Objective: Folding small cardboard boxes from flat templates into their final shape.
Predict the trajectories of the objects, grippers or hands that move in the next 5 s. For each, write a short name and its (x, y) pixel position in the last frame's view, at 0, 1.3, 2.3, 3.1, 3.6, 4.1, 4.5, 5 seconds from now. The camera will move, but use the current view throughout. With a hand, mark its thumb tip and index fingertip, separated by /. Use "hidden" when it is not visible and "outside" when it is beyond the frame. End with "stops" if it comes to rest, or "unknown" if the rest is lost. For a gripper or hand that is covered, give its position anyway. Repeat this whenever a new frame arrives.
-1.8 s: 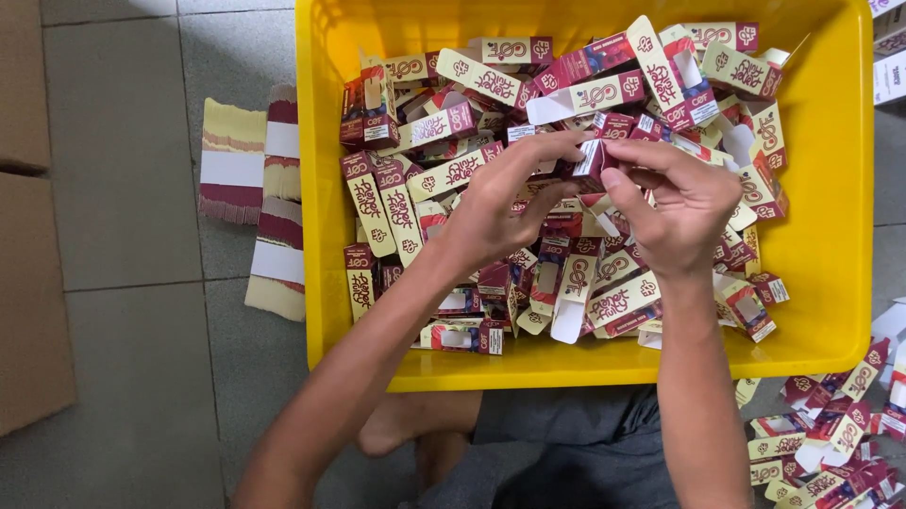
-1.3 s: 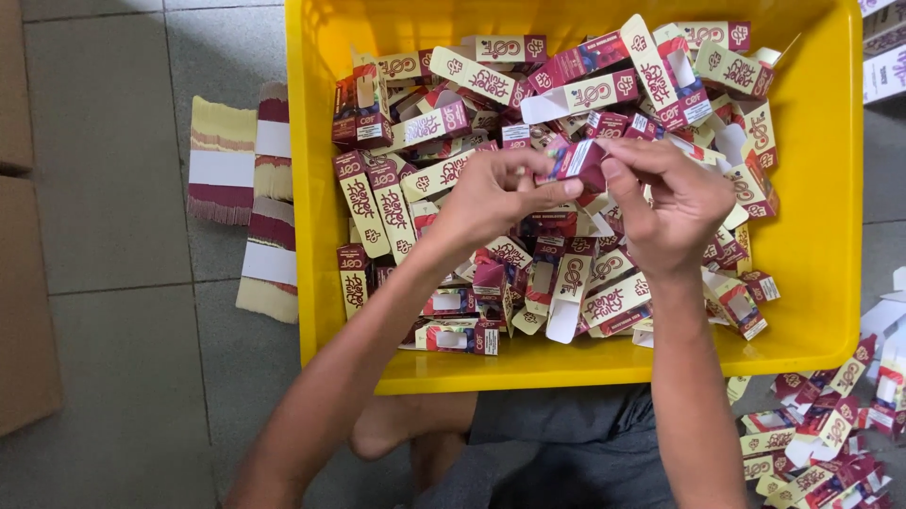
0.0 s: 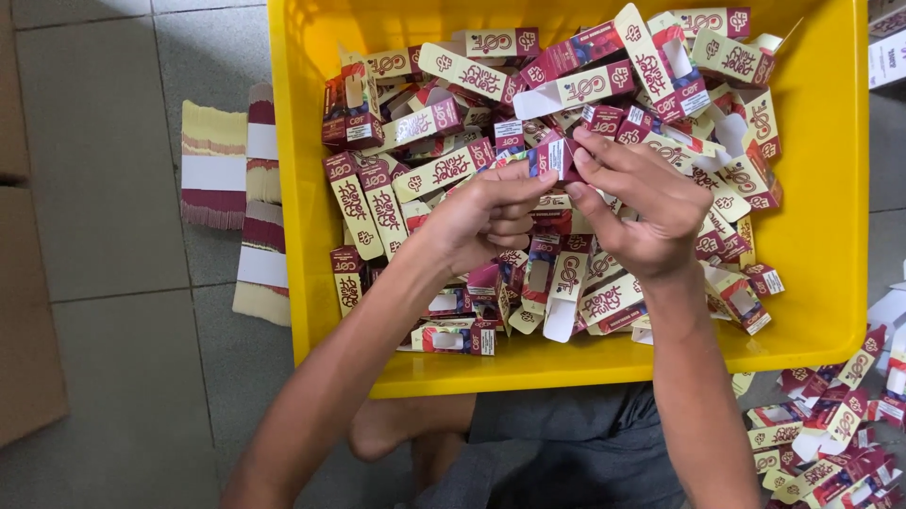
small maroon and cream carton: (538, 161) (537, 164) (547, 157) (554, 137) (558, 172) (558, 172) (558, 172) hidden
small maroon and cream carton: hidden hidden hidden hidden hidden (891, 381) outside (670, 246)
left hand: (548, 178)/(547, 185) (543, 180)/(551, 189) (557, 180)/(571, 178) (549, 154)/(554, 142) (486, 114)/(497, 125) (495, 128)/(502, 144) (504, 145)/(511, 156) (589, 243)/(613, 199)
right hand: (569, 177)/(571, 166) (579, 179)/(571, 174) (586, 171)/(590, 153) (588, 159)/(603, 140) (874, 276)/(887, 258) (843, 371)/(879, 390) (882, 398)/(887, 402) (689, 232)/(752, 170)

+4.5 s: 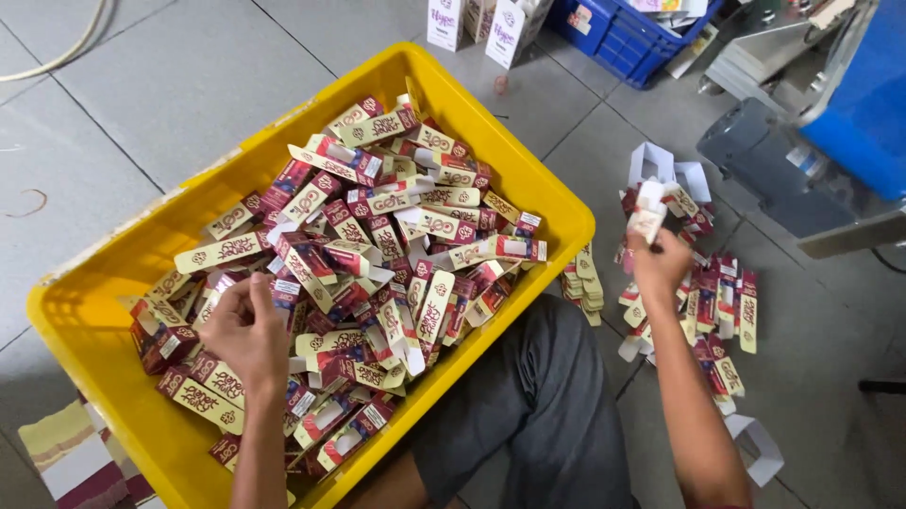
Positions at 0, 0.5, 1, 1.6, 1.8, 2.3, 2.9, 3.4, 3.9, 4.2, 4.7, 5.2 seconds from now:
small maroon and cream carton: (647, 216) (380, 262) (246, 284) (252, 283) (256, 283) (269, 263) (274, 282) (251, 284) (262, 273) (276, 269) (272, 276) (287, 271)
left hand: (257, 281)/(271, 283) (338, 297)/(308, 268) (276, 303)/(233, 256) (267, 296)/(221, 261) (272, 296)/(220, 266) (268, 293)/(263, 285) (261, 298)/(218, 275) (271, 290)/(213, 270) (280, 287)/(236, 268) (290, 287)/(240, 267) (293, 285)/(244, 267) (300, 284)/(260, 265)
right hand: (631, 234)/(638, 233) (367, 251)/(386, 194) (264, 264)/(308, 290) (275, 276)/(267, 258) (270, 284)/(262, 268) (287, 265)/(292, 274) (287, 250)/(292, 281) (246, 274)/(258, 279) (274, 266)/(266, 263) (293, 256)/(282, 257) (282, 266)/(280, 271) (296, 261)/(280, 267)

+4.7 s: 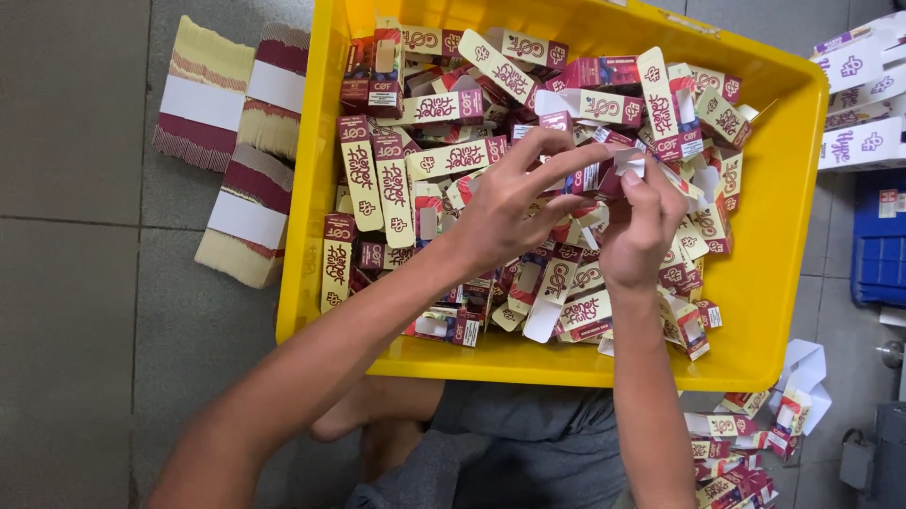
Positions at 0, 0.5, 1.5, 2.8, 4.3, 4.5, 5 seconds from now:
small maroon and cream carton: (597, 173) (606, 180) (598, 186) (578, 173) (577, 174) (577, 176) (568, 167)
left hand: (590, 194)/(607, 145) (591, 198)/(618, 158) (592, 200)/(616, 171) (579, 191)/(566, 202) (585, 192)/(579, 202) (586, 193)/(583, 203) (578, 185)/(570, 192)
right hand: (628, 179)/(599, 171) (627, 182)/(596, 165) (633, 181)/(632, 167) (612, 182)/(621, 159) (615, 187)/(620, 171) (620, 182)/(630, 168) (602, 192)/(613, 166)

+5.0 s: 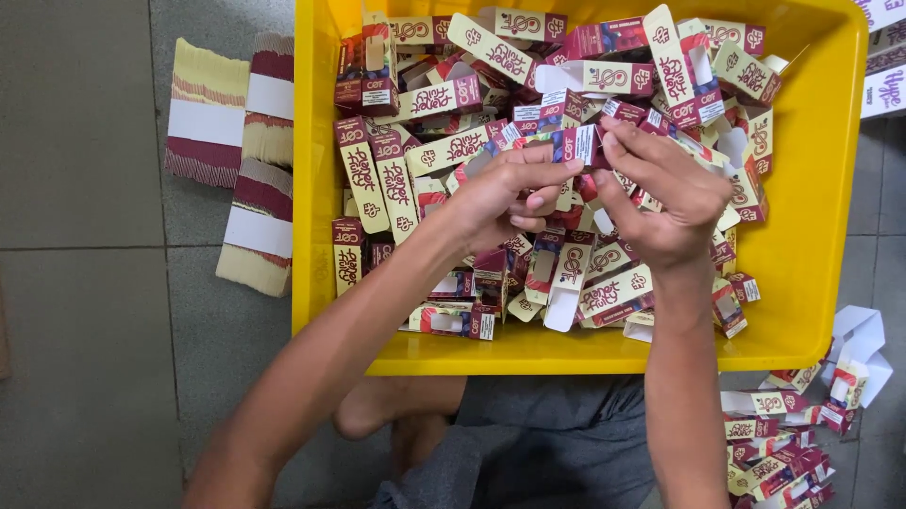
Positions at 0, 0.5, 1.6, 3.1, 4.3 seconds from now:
small maroon and cream carton: (563, 147) (569, 146) (635, 115) (610, 160) (610, 160)
pile of flat maroon and cream carton templates: (781, 438) (781, 438) (781, 438) (781, 438) (757, 463)
left hand: (571, 168)/(562, 176) (579, 167)/(585, 173) (608, 157)/(624, 123) (568, 174)/(577, 158) (567, 172)/(574, 157)
right hand: (598, 172)/(606, 143) (612, 160)/(610, 141) (680, 134)/(700, 101) (725, 380)/(751, 396) (793, 429)/(811, 444)

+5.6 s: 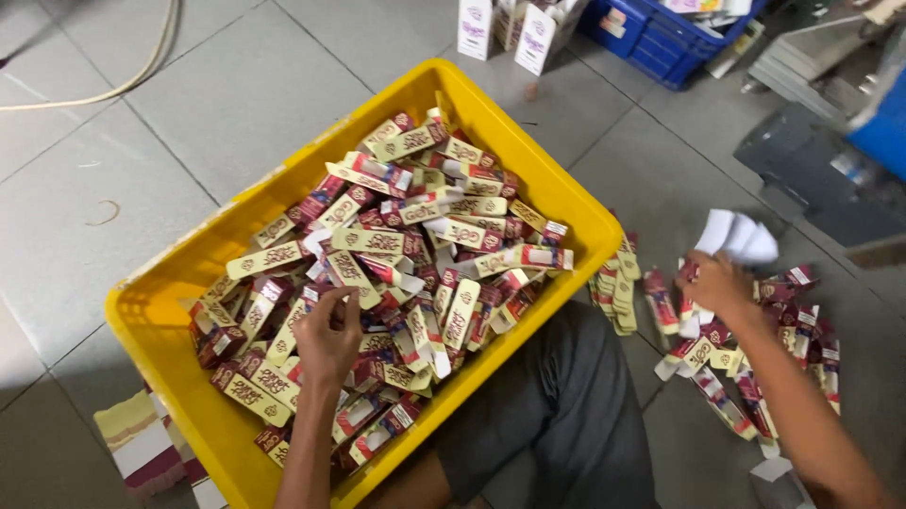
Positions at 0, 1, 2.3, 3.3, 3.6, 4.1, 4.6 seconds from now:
small maroon and cream carton: (660, 301) (660, 301) (660, 301) (425, 273) (342, 283) (302, 279) (306, 296)
pile of flat maroon and cream carton templates: (757, 346) (768, 398) (768, 398) (768, 398) (768, 398) hidden hidden
white paper band loop: (722, 233) (744, 283) (744, 283) (744, 283) (744, 283) hidden hidden
white paper band loop: (756, 243) (793, 319) (768, 280) (768, 280) (768, 280) hidden hidden
left hand: (356, 300)/(355, 291) (352, 295)/(351, 286) (351, 295)/(357, 287) (400, 314)/(366, 258) (354, 311)/(327, 277) (330, 299)/(290, 277) (343, 304)/(298, 284)
right hand: (679, 276)/(689, 253) (701, 297)/(715, 281) (648, 301)/(696, 277) (421, 310)/(435, 267) (339, 312)/(352, 272) (318, 293)/(318, 274) (312, 295)/(314, 306)

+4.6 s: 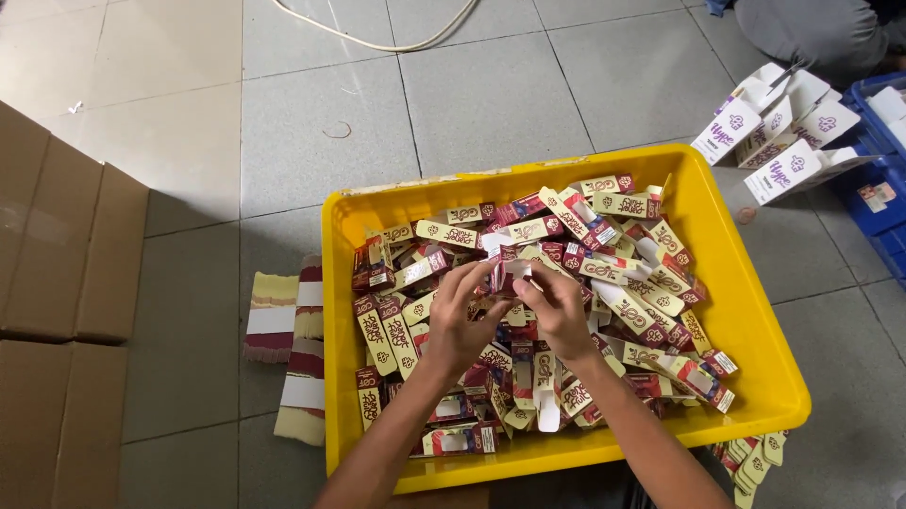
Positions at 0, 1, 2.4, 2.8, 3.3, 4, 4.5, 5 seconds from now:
small maroon and cream carton: (507, 274) (512, 284) (504, 287) (503, 295) (502, 291) (496, 289) stops
left hand: (511, 296)/(495, 259) (507, 297)/(518, 286) (502, 286)/(507, 298) (505, 309)/(488, 315) (508, 310)/(485, 318) (505, 303)/(483, 312) (504, 304)/(483, 314) (507, 299)/(491, 308)
right hand: (512, 276)/(501, 285) (523, 291)/(503, 273) (522, 288)/(513, 282) (517, 294)/(508, 289) (523, 306)/(513, 286) (529, 292)/(510, 284) stops

